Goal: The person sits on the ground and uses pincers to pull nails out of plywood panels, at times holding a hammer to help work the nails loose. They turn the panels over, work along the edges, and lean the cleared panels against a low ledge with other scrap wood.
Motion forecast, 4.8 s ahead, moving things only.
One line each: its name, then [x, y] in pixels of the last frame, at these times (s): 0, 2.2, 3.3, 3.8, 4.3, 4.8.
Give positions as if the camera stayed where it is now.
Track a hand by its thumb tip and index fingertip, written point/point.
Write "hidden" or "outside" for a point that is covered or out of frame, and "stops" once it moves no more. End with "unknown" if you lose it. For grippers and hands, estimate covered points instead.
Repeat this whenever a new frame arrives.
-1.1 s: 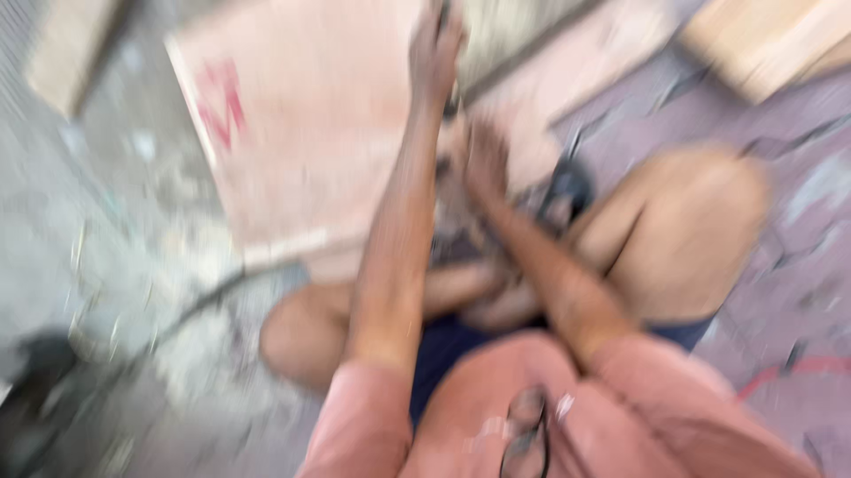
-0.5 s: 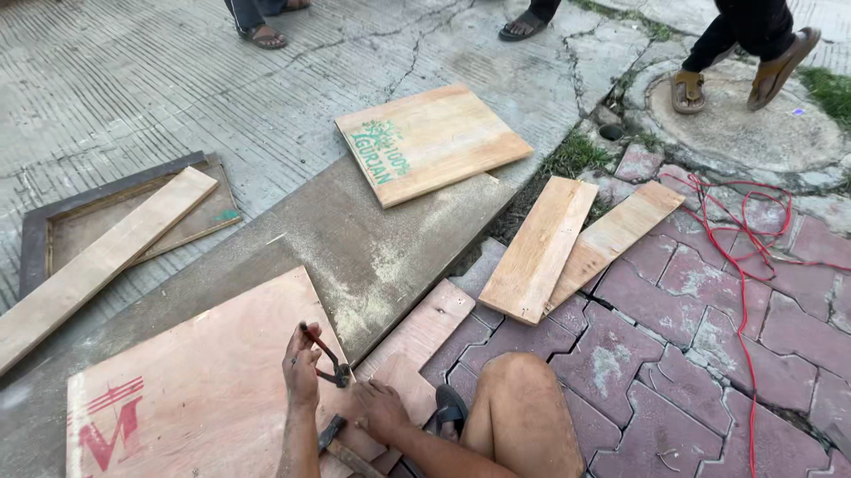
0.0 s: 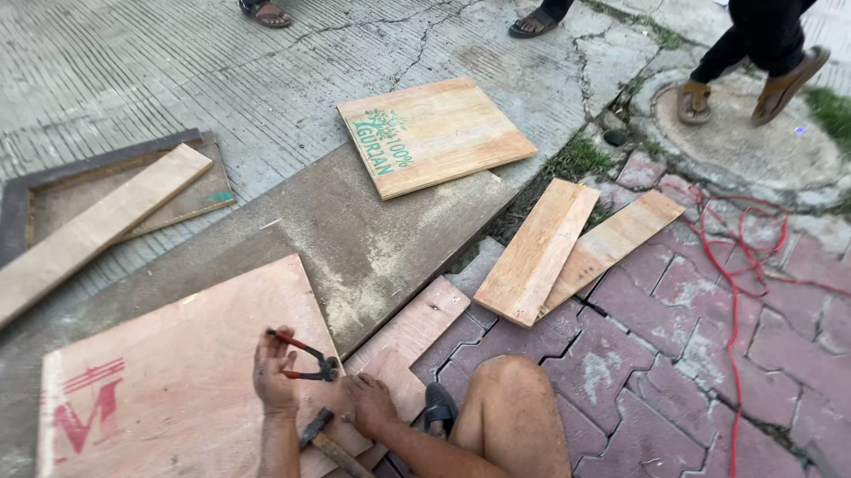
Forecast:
red-handled pincers: [306, 358] [314, 350] [306, 379] [581, 317] [575, 424] [575, 424]
wooden-handled hammer: [339, 455] [339, 455] [339, 455] [363, 466] [302, 442] [302, 415]
left hand: [283, 361]/[271, 326] [278, 317]/[300, 320] [260, 401]/[261, 405] [377, 432]/[332, 415] [320, 441]/[279, 421] [332, 454]/[321, 445]
right hand: [339, 416]/[341, 373] [339, 427]/[341, 382] [353, 389]/[338, 396] [558, 308]/[561, 314] [537, 350]/[557, 319] [349, 450]/[338, 424]

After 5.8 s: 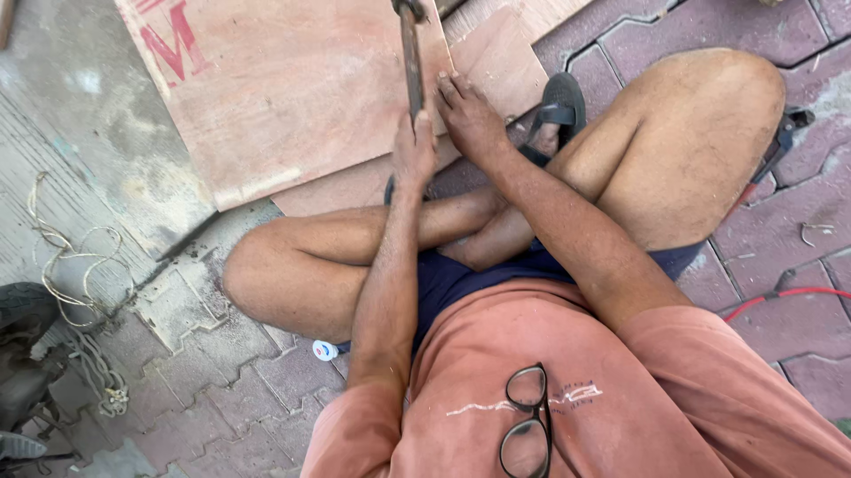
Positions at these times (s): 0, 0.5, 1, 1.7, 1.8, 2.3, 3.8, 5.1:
plywood panel with red M logo: [299, 64] [299, 64] [299, 64] [299, 64] [299, 64] [277, 64] hidden outside
wooden-handled hammer: [414, 73] [402, 68] [377, 63] [284, 313] [333, 314] hidden hidden hidden
left hand: [422, 108]/[418, 95] [419, 111]/[419, 109] [407, 117]/[412, 112] [324, 318]/[335, 320] [354, 313]/[362, 312] [321, 240]/[263, 230] unknown
right hand: [452, 115]/[440, 90] [453, 113]/[439, 89] [455, 112]/[441, 86] [445, 82]/[462, 50] [439, 75]/[453, 37] [420, 55]/outside [716, 160]/[749, 158] unknown

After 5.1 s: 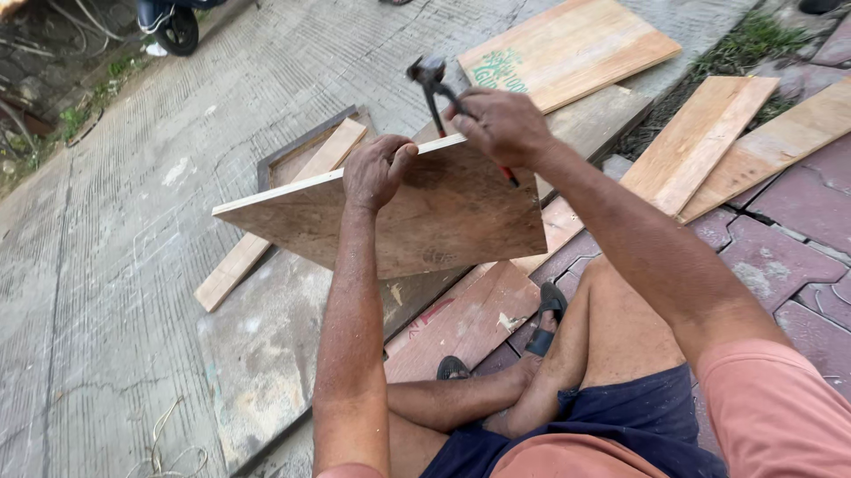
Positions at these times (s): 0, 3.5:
plywood panel with red M logo: [419, 212] [379, 210]
red-handled pincers: [455, 112] [541, 246]
left hand: [414, 145]/[408, 145] [545, 269]/[541, 257]
right hand: [459, 119]/[459, 121] [448, 163]/[463, 134]

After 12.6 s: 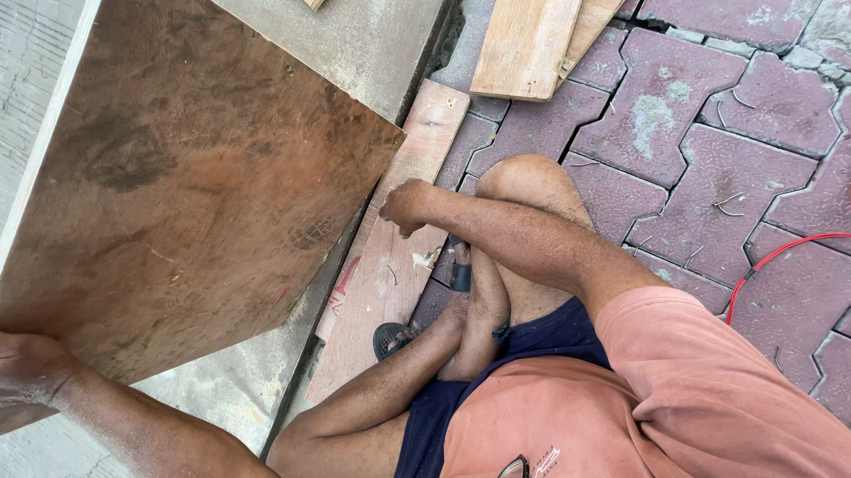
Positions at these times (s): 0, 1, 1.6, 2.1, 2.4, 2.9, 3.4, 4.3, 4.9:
plywood panel with red M logo: hidden [193, 195] [194, 197] [202, 214] [210, 210] [217, 206] [198, 211] [188, 207] [192, 204]
right hand: [408, 237]/[389, 220] [410, 234]/[392, 215] [410, 233]/[391, 215] [410, 233]/[388, 214] [418, 217]/[401, 196] [430, 213]/[414, 192] [431, 214]/[416, 191] [401, 59]/[410, 31] outside

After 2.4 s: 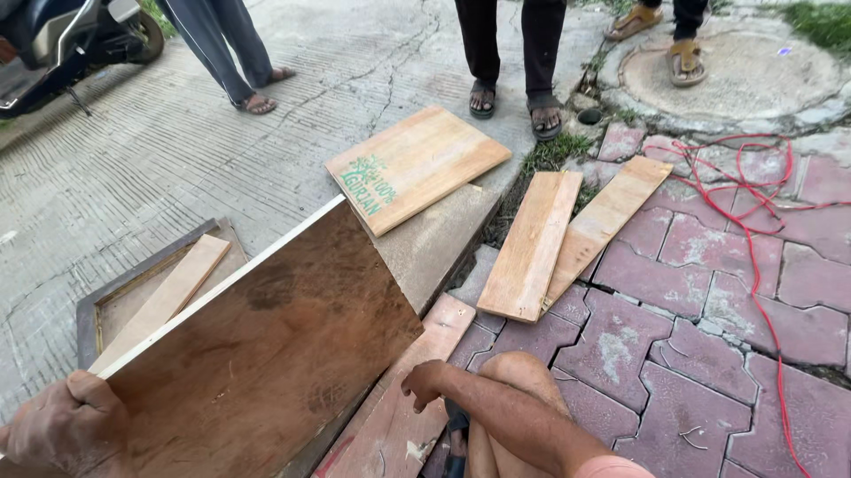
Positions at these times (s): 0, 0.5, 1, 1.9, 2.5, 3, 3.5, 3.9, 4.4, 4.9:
plywood panel with red M logo: [253, 365] [257, 364] [244, 364] [239, 358] [244, 356] [237, 364] [245, 387] [264, 373] [290, 358] [248, 392]
left hand: [67, 397]/[88, 404] [76, 387]/[94, 392] [73, 383]/[98, 388] [37, 396]/[60, 412] [27, 403]/[46, 413] outside [23, 462]/[43, 468] [82, 416]/[89, 434] [155, 384]/[151, 400] [21, 452]/[42, 458]
right hand: [417, 417]/[404, 395] [428, 416]/[417, 393] [429, 415]/[419, 392] [432, 288]/[440, 273] [520, 257]/[508, 267] [462, 263]/[464, 263] [448, 284]/[468, 277] [436, 275]/[455, 283] [424, 290]/[449, 291] [422, 288]/[448, 294]

